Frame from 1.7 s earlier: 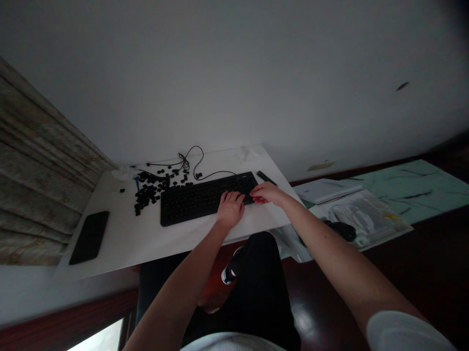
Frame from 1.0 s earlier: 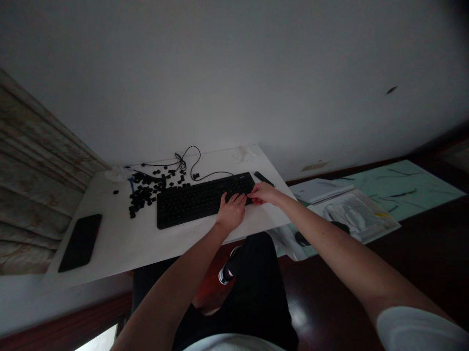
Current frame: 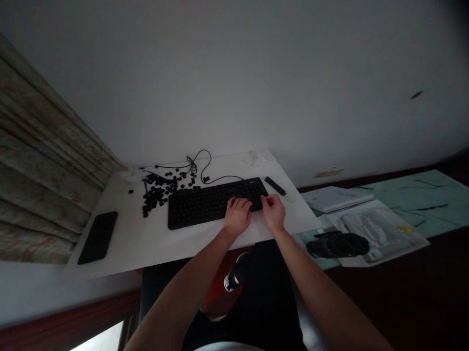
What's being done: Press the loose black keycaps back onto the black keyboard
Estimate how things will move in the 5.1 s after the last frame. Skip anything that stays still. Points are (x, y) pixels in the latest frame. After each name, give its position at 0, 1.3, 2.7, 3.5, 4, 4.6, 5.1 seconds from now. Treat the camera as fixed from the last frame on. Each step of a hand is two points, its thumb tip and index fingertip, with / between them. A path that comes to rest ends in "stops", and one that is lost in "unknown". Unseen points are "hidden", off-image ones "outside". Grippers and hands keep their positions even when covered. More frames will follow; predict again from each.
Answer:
black keycap: hidden (201, 177) (214, 225) (240, 196) (235, 195) stops
left hand: (247, 212)/(253, 207) (171, 213)/(172, 210) (212, 229)/(215, 222) (230, 203)/(229, 194) (230, 203)/(226, 193) (215, 201)/(219, 194) (217, 199)/(222, 196)
right hand: (263, 195)/(265, 201) (201, 180)/(200, 179) (215, 229)/(217, 227) (239, 196)/(240, 197) (235, 195)/(234, 194) stops

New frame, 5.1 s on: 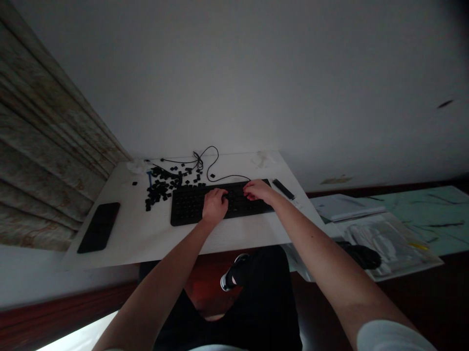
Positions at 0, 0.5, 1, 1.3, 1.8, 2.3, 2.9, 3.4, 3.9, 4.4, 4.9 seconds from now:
black keycap: hidden hidden hidden hidden hidden hidden hidden hidden (186, 169) (215, 189) (265, 208)
left hand: (223, 198)/(228, 195) (240, 194)/(234, 192) (239, 196)/(233, 192) (230, 189)/(232, 189) (186, 215)/(191, 211) (181, 194)/(184, 189) (158, 184)/(161, 180) (161, 204)/(164, 198) (163, 203)/(163, 198) (160, 203)/(162, 198) (159, 205)/(162, 199)
right hand: (243, 193)/(243, 192) (239, 196)/(243, 193) (239, 198)/(243, 195) (243, 191)/(246, 192) (243, 202)/(239, 196) (241, 201)/(239, 197) (238, 202)/(238, 200) (194, 183)/(191, 181) (185, 169)/(186, 170) (215, 189)/(217, 187) (263, 210)/(265, 208)

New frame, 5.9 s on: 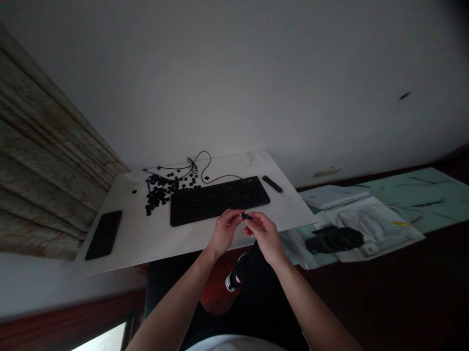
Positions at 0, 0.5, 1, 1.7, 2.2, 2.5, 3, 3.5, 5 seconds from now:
black keycap: (245, 216) (252, 219) (269, 201) (263, 199) (264, 207) (270, 204) (267, 196) stops
left hand: (242, 218)/(245, 212) (247, 224)/(250, 224) (243, 217)/(247, 216) (260, 209)/(262, 197) (264, 213)/(265, 202) (264, 208)/(264, 198) (263, 205)/(262, 196) (262, 205)/(262, 197) (267, 194)/(259, 192)
right hand: (246, 220)/(248, 216) (252, 220)/(252, 216) (268, 201)/(269, 201) (265, 197)/(264, 199) (267, 207)/(265, 208) (270, 204)/(270, 202) (264, 196)/(268, 195) stops

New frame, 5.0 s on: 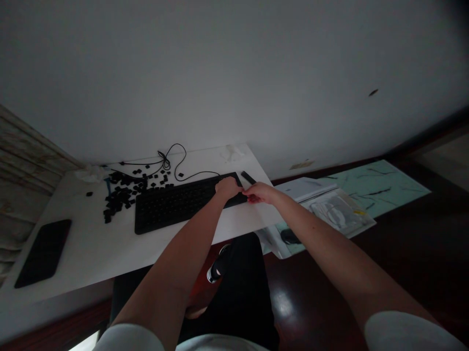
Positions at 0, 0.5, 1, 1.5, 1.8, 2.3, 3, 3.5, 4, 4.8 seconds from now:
left hand: (244, 192)/(236, 190) (244, 192)/(237, 189) (243, 189)/(237, 190) (235, 190)/(237, 190) (230, 194)/(235, 189) (234, 191)/(235, 190) (242, 191)/(235, 189) (225, 186)/(228, 188) (143, 224)/(143, 217) (135, 221)/(133, 214)
right hand: (241, 196)/(244, 194) (240, 195)/(245, 194) (241, 195)/(246, 195) (241, 195)/(246, 195) (240, 195)/(245, 194) (240, 196)/(245, 194) (240, 196)/(244, 195) (239, 195)/(244, 197) (239, 190)/(244, 195) (195, 184)/(199, 183)

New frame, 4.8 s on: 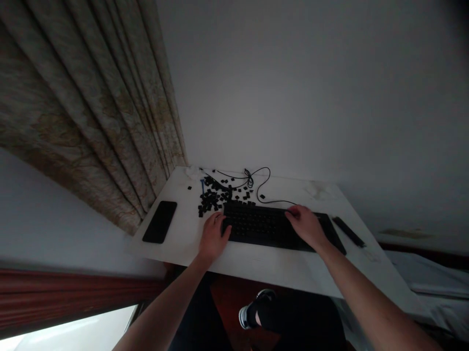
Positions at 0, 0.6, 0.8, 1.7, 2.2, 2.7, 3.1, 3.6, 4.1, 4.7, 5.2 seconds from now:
pile of loose black keycaps: (218, 196) (213, 200) (212, 202) (219, 198) (221, 199) (222, 199) (229, 197) (228, 196) (228, 191) stops
black keycap: (190, 188) (190, 188) (190, 188) (190, 187) (190, 187) (203, 193) hidden hidden hidden hidden hidden
left hand: (228, 226)/(226, 218) (220, 221)/(222, 225) (220, 222)/(221, 226) (207, 182)/(208, 179) (188, 184)/(193, 181) (201, 194)/(207, 192) (219, 203)/(221, 197) (222, 213)/(223, 199) (222, 200)/(222, 190) (218, 200)/(220, 194) (208, 198)/(212, 192)
right hand: (287, 212)/(288, 212) (207, 191)/(207, 183) (210, 195)/(208, 189) (233, 197)/(231, 194) (241, 196)/(239, 191) (254, 194)/(249, 191) (258, 197)/(250, 191) (258, 206)/(253, 203) (242, 201)/(240, 198) (246, 208)/(248, 211) (244, 202)/(243, 202)

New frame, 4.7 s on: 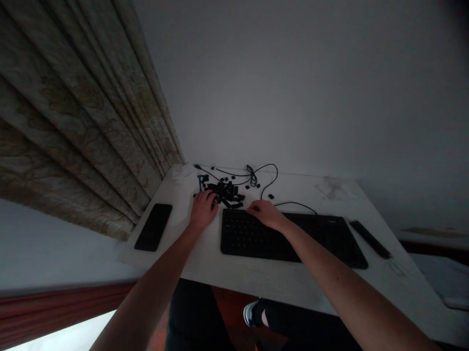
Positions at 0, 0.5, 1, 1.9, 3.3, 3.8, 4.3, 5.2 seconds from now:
black keyboard: (292, 238) (293, 244) (293, 244) (281, 247) (268, 248) (271, 247) (275, 242) (280, 244)
left hand: (216, 203)/(218, 196) (204, 200)/(208, 194) (192, 203)/(198, 197) (222, 224)/(222, 216) (241, 211)/(239, 203) (218, 226)/(219, 220) (225, 236)/(227, 228) (209, 203)/(213, 198)
right hand: (247, 211)/(249, 215) (245, 205)/(244, 204) (240, 202)/(237, 200) (331, 231)/(333, 232) (336, 251)/(333, 235) (346, 249)/(337, 238) (340, 234)/(335, 233) (270, 195)/(268, 194)

